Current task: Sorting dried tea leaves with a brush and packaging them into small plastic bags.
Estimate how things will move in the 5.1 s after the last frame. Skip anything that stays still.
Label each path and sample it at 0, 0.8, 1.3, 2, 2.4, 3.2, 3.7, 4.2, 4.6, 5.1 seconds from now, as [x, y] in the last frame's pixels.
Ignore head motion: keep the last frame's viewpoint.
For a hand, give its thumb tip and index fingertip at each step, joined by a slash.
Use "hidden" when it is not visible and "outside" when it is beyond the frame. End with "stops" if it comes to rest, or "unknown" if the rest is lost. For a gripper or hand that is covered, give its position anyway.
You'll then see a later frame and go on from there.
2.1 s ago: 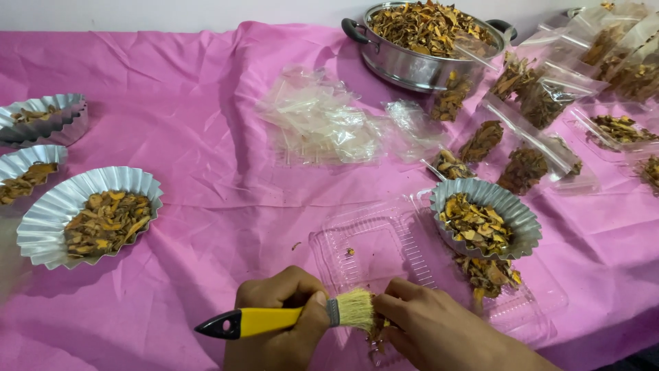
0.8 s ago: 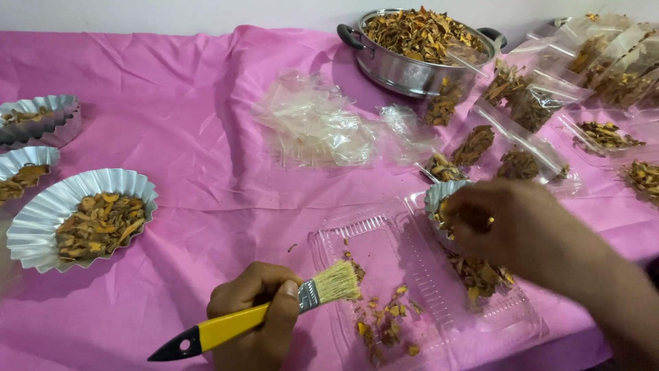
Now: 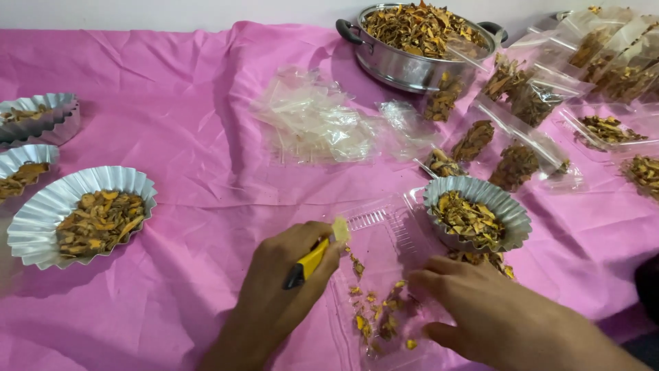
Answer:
yellow-handled brush: [316, 255] [331, 312] [326, 336] [321, 296] [330, 303] [294, 291] [299, 245] [304, 286] [329, 293] [338, 307]
left hand: [344, 247]/[337, 257] [360, 296]/[351, 307] [353, 325]/[342, 336] [340, 285]/[331, 301] [354, 291]/[341, 305] [323, 269]/[326, 286] [327, 240]/[326, 241] [343, 270]/[329, 284] [365, 289]/[348, 301] [363, 304]/[355, 313]
right hand: [420, 333]/[404, 287] [405, 336]/[377, 292] [404, 335]/[359, 296] [385, 347]/[369, 307] [381, 332]/[370, 324] [475, 212]/[470, 211] [419, 325]/[403, 305] [407, 349]/[375, 318] [381, 325]/[379, 320] [386, 331]/[386, 330]

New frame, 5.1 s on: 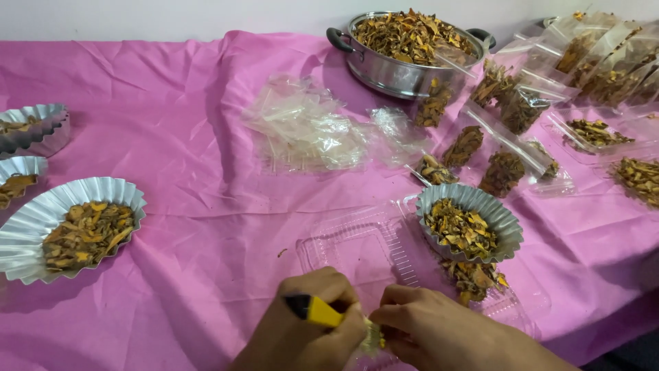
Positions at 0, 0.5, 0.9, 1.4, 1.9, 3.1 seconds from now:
yellow-handled brush: [332, 317] [262, 325] [248, 321] [252, 320] [243, 320] [249, 324]
left hand: [356, 314]/[349, 323] [307, 304]/[296, 320] [289, 298]/[288, 315] [288, 296]/[289, 313] [277, 293]/[281, 311] [279, 297]/[285, 315]
right hand: [381, 340]/[381, 339] [372, 358]/[363, 339] [368, 358]/[365, 345] [371, 368]/[383, 351] [443, 291]/[444, 304] [383, 332]/[384, 340]

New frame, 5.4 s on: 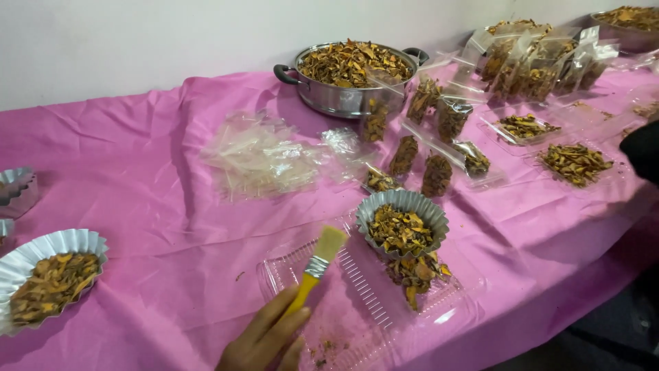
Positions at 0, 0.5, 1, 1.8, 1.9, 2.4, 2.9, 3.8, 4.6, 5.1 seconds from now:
yellow-handled brush: [306, 286] [284, 272] [265, 272] stops
clear plastic clamshell tray: [369, 296] [357, 288] [343, 281] stops
small clear zip bag: hidden hidden hidden [346, 139] [344, 141] [336, 144] [379, 138] [467, 316] [520, 289] [461, 299]
left hand: [300, 352]/[297, 305] [302, 325]/[297, 271] [295, 212]/[284, 226] [339, 180]/[345, 177] [342, 176]/[349, 166] [332, 163]/[331, 175] [343, 174]/[357, 161] [526, 303]/[507, 308] [493, 303]/[507, 270] [451, 344]/[458, 291]

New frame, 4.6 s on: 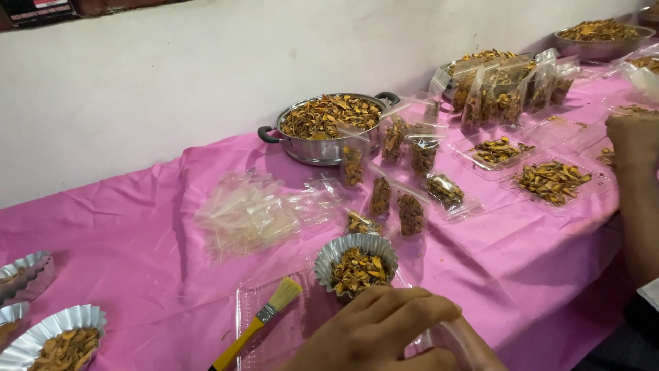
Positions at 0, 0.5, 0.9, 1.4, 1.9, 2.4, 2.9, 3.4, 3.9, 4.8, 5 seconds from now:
fluted metal tin of dried leaves: [356, 266] [356, 266] [356, 266] [356, 266] [356, 266] [360, 272] [352, 282] [276, 335] [264, 357] [253, 368] [253, 368]
small clear zip bag: [443, 342] [418, 350] [429, 342] [419, 341] [423, 332] [437, 288] [425, 301] [427, 340] [388, 353] [347, 309] [331, 316]
left hand: [442, 353]/[449, 318] outside/[423, 338] outside/[410, 343] [378, 370]/[394, 338] [393, 361]/[398, 357] [343, 257]/[319, 252] [311, 262]/[319, 255] [265, 289]/[274, 285] [270, 314]/[277, 283] [266, 326]/[263, 339] [281, 322]/[278, 334]

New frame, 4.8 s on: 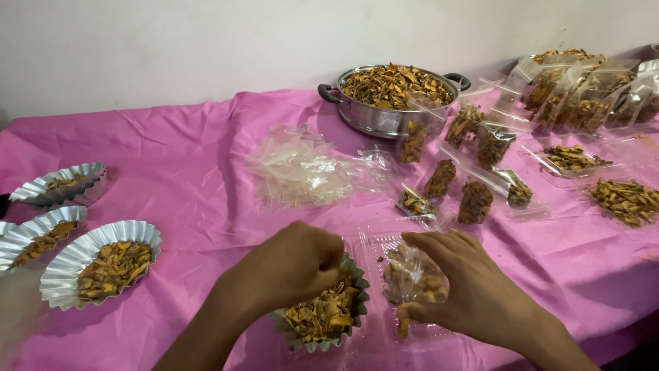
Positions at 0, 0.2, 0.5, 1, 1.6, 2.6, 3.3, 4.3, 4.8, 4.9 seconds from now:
small clear zip bag: [414, 273] [403, 276] [391, 276] [387, 276] [408, 290] [393, 275] [373, 278] [364, 270] [387, 268] [402, 272]
left hand: [332, 272]/[329, 283] [351, 270]/[349, 281] [357, 266]/[358, 262] [349, 260]/[365, 263] [320, 305]/[327, 295] [331, 281]/[328, 268] [340, 269]/[348, 264] [351, 232]/[340, 232] [365, 245]/[369, 237] [341, 258]/[335, 267]
right hand: [402, 313]/[401, 236] [378, 320]/[383, 235] [368, 318]/[373, 235] [367, 315]/[372, 230] [386, 330]/[386, 245] [375, 315]/[379, 229] [358, 316]/[357, 230] [351, 307]/[367, 225] [369, 298]/[389, 224] [378, 296]/[391, 236]

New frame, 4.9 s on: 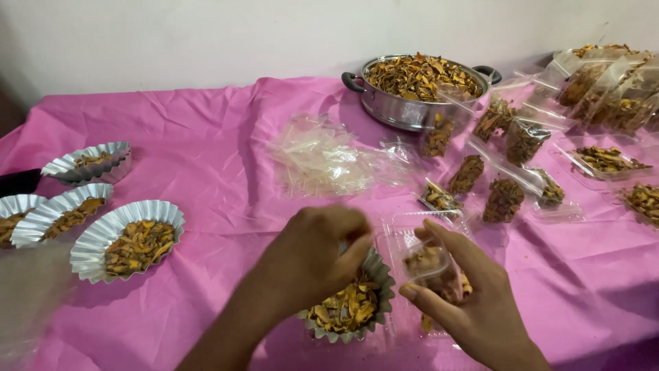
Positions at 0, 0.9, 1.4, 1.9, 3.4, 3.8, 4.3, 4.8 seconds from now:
small clear zip bag: [429, 266] [426, 279] [412, 274] [393, 268] [470, 265] [441, 306] [439, 291] [436, 274]
left hand: [368, 249]/[362, 257] [342, 283]/[342, 288] [358, 254]/[364, 256] [366, 248]/[367, 251] [330, 298]/[342, 294] [338, 300]/[346, 292] [357, 298]/[353, 295] [355, 301]/[354, 296]
right hand: [403, 289]/[419, 229] [402, 310]/[420, 234] [387, 311]/[403, 229] [375, 304]/[403, 225] [452, 300]/[465, 223] [412, 342]/[418, 257] [411, 320]/[425, 243] [406, 304]/[428, 231]

